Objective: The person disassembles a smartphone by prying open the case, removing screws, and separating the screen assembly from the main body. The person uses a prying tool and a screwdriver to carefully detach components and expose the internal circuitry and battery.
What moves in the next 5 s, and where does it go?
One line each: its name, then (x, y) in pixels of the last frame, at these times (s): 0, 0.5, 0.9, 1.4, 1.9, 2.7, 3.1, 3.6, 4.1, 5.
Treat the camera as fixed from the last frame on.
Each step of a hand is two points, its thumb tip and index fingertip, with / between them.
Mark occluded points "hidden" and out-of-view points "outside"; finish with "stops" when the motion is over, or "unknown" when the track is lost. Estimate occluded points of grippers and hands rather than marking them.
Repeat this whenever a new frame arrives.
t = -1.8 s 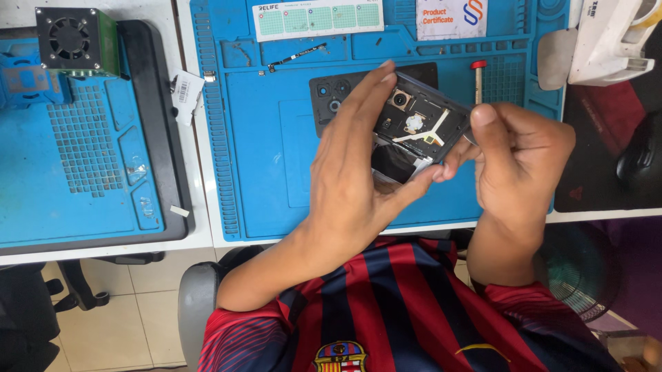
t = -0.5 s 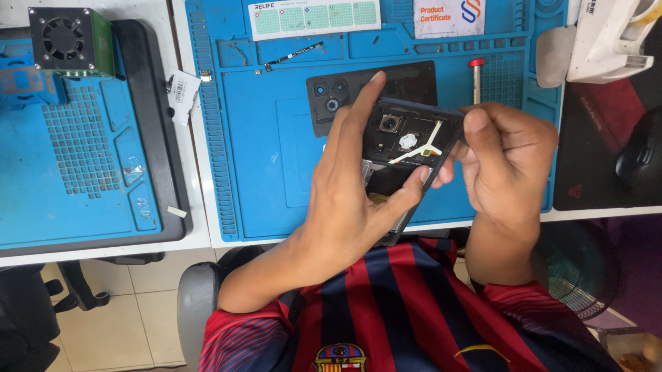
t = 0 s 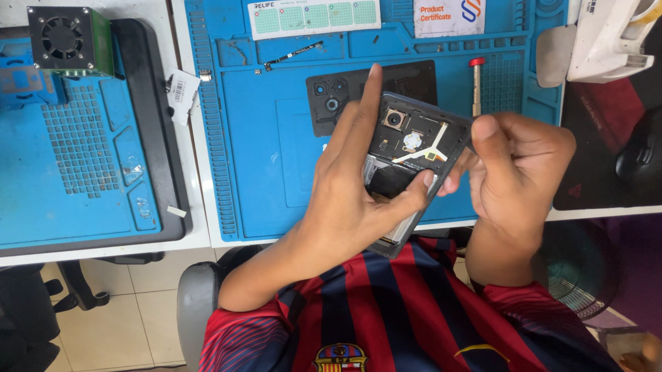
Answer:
opened smartphone: (409, 165) (410, 165) (414, 165) (416, 155) (380, 161) (361, 175) (369, 178) (366, 180) (384, 181) (396, 193)
thin metal prying pick: hidden hidden hidden hidden (459, 189) (405, 175) (396, 183) (375, 188) (388, 196) (413, 211)
left hand: (426, 176)/(368, 74) (428, 180)/(372, 72) (433, 180)/(379, 72) (461, 200)/(386, 64) (390, 199)/(398, 116) (387, 175)/(383, 139) (394, 179)/(371, 164) (398, 177)/(371, 164) (414, 185)/(395, 163) (405, 187)/(395, 173)
right hand: (489, 123)/(460, 159) (492, 131)/(461, 160) (494, 136)/(465, 149) (462, 163)/(470, 154) (451, 165)/(473, 163) (397, 182)/(420, 167) (388, 189)/(408, 177) (371, 197)/(372, 196) (391, 184)/(409, 181) (409, 212)/(428, 212)

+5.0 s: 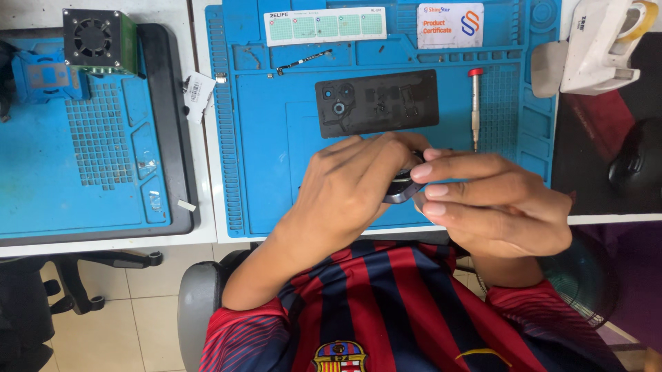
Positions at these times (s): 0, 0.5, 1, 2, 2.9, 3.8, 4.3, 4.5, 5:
opened smartphone: (403, 184) (408, 175) (414, 165) (399, 159) (386, 177) (384, 176) (384, 174) (381, 170) (384, 174)
thin metal prying pick: (419, 199) (418, 185) (427, 175) hidden hidden hidden hidden hidden hidden
left hand: (411, 179)/(402, 165) (408, 168)/(418, 149) (397, 163)/(402, 155) (408, 171)/(383, 162) (384, 199)/(392, 192) (362, 216)/(368, 201) (317, 220)/(345, 186) (317, 205)/(343, 179) (361, 210)/(366, 137)
right hand: (415, 201)/(433, 199) (409, 185)/(431, 193) (426, 168)/(445, 177) (445, 160)/(441, 154) (450, 198)/(451, 188) (449, 185)/(453, 180) (451, 182)/(455, 177) (446, 184)/(452, 179) (449, 186)/(448, 189)

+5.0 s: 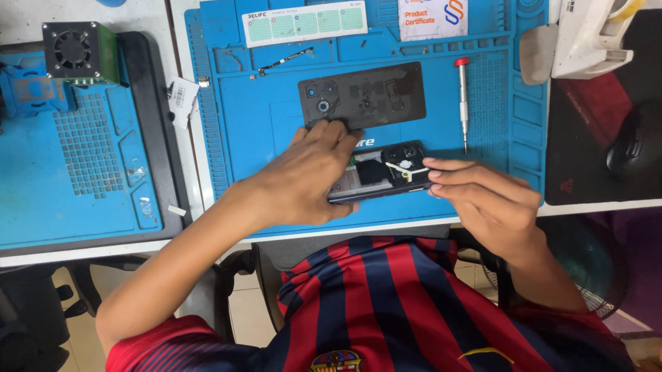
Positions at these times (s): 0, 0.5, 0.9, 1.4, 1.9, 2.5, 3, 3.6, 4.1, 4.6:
opened smartphone: (372, 174) (391, 143) (409, 149) (413, 156) (412, 156) (418, 156) (427, 175) (402, 190) (397, 200) (405, 200)
thin metal prying pick: hidden (461, 176) (481, 179) (487, 187) (488, 191) hidden hidden hidden hidden hidden
left hand: (351, 211)/(353, 136) (363, 197)/(364, 109) (375, 203)/(373, 119) (381, 208)/(368, 126) (386, 214)/(363, 122) (394, 201)/(364, 118) (422, 203)/(386, 138) (425, 240)/(402, 138) (401, 230)/(389, 163) (402, 239)/(407, 160)
right hand: (438, 184)/(437, 187) (455, 163)/(466, 161) (479, 159)/(488, 167) (491, 166)/(498, 179) (490, 167)/(500, 177) (474, 147)/(488, 151) (435, 172)/(436, 126) (436, 252)/(421, 153) (435, 249)/(414, 185) (441, 241)/(423, 176)

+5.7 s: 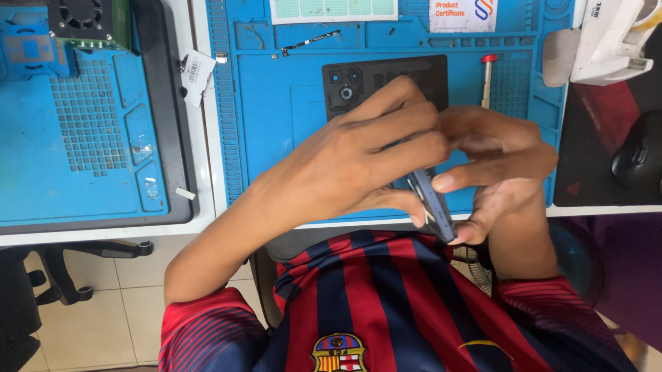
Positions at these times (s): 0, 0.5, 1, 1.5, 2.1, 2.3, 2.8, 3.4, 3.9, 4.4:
opened smartphone: (426, 198) (454, 169) (453, 170) (456, 175) (452, 174) (451, 175) (439, 181) (471, 160) (443, 178) (442, 162)
left hand: (427, 232)/(436, 158) (430, 183)/(479, 135) (421, 165)/(477, 133) (430, 204)/(482, 137) (441, 211)/(487, 141) (440, 220)/(487, 139) (441, 222)/(461, 139) (490, 195)/(469, 102) (470, 161)/(459, 107) (445, 164)/(440, 140)
right hand: (457, 241)/(439, 179) (501, 215)/(484, 137) (500, 210)/(485, 135) (497, 217)/(486, 140) (478, 214)/(471, 131) (476, 220)/(474, 135) (460, 221)/(467, 147) (537, 198)/(490, 121) (496, 116)/(458, 101) (512, 112)/(483, 101)

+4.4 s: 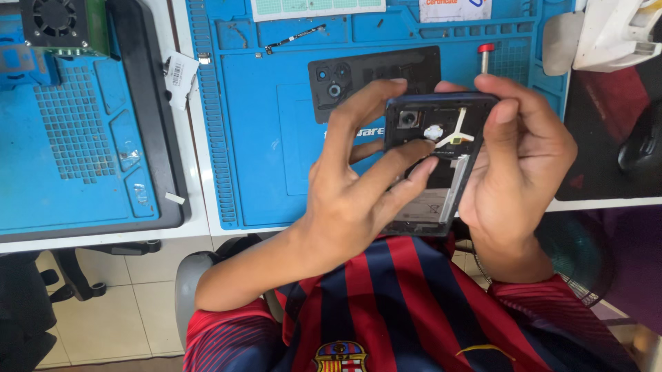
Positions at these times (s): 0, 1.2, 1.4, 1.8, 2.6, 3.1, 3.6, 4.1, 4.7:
opened smartphone: (432, 160) (436, 160) (436, 161) (414, 148) (386, 136) (399, 128) (402, 128) (402, 136) (413, 160)
silver screwdriver with red cap: (485, 62) (485, 62) (485, 62) (485, 62) (499, 80) (495, 160) (487, 150) (462, 157) (469, 117)
left hand: (435, 163)/(427, 138) (437, 177)/(426, 163) (440, 197)/(420, 165) (395, 135)/(397, 117) (370, 131)/(358, 99) (388, 142)/(365, 105) (391, 140)/(369, 106) (390, 134)/(369, 96) (392, 134)/(389, 91)
right hand: (506, 105)/(476, 92) (517, 116)/(488, 103) (517, 113)/(489, 100) (483, 90)/(462, 75) (502, 75)/(536, 22) (489, 149)/(623, 159) (477, 152)/(586, 166) (446, 190)/(531, 180) (463, 127)/(509, 82)

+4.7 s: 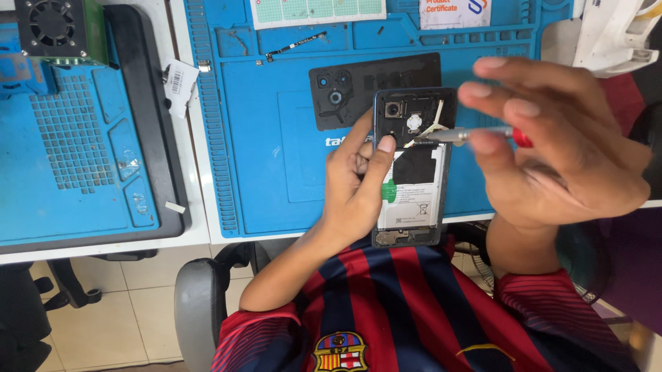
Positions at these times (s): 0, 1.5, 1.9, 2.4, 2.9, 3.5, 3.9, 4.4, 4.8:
opened smartphone: (412, 165) (414, 169) (415, 168) (415, 169) (387, 155) (315, 155) (345, 153) (365, 154) (381, 148)
silver screwdriver with red cap: (471, 135) (473, 155) (476, 154) (487, 146) (552, 87) (431, 25) (414, 27) (500, 47) (491, 84)
left hand: (390, 140)/(387, 97) (406, 150)/(395, 102) (406, 152)/(393, 102) (406, 151)/(393, 103) (372, 139)/(358, 102) (291, 139)/(288, 112) (326, 147)/(312, 114) (353, 145)/(311, 86) (424, 164)/(337, 68)
right hand: (461, 137)/(507, 94) (474, 159)/(509, 137) (467, 171)/(513, 135) (463, 151)/(548, 112) (529, 83)/(602, 39) (397, 72)/outside (381, 73)/outside (471, 74)/(481, 8) (486, 102)/(479, 71)

